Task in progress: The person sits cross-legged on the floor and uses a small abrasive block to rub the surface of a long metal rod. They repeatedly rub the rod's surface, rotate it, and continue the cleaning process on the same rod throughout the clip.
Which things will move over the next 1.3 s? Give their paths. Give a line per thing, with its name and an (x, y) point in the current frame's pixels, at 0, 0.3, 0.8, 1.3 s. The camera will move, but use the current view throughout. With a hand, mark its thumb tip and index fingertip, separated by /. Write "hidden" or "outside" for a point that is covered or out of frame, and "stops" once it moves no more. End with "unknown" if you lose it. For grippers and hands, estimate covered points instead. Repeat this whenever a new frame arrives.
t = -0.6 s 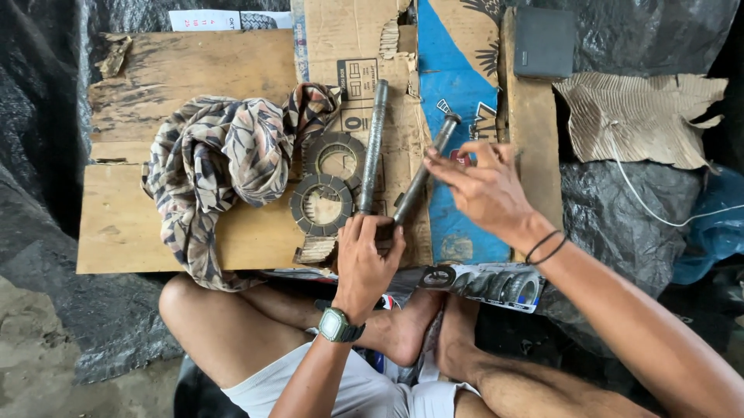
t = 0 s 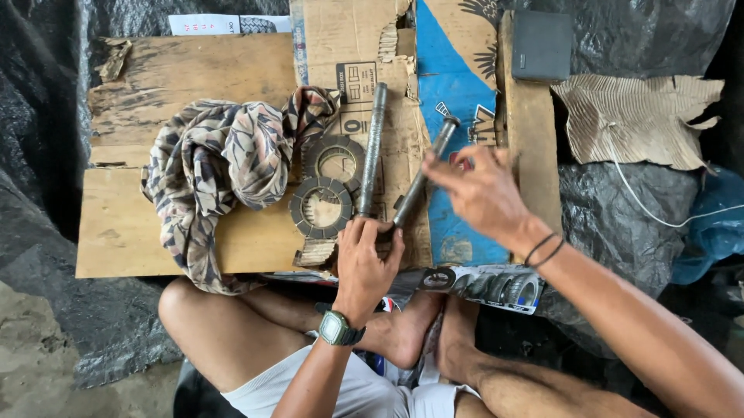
metal rod with flanged end: (423, 173) (424, 174) (426, 173) (433, 186)
left hand: (397, 231)/(389, 233) (399, 230)/(395, 216) (408, 226)/(395, 220) (421, 240)/(404, 241)
right hand: (435, 177)/(423, 168) (447, 168)/(429, 158) (436, 193)/(416, 183) (440, 190)/(422, 177)

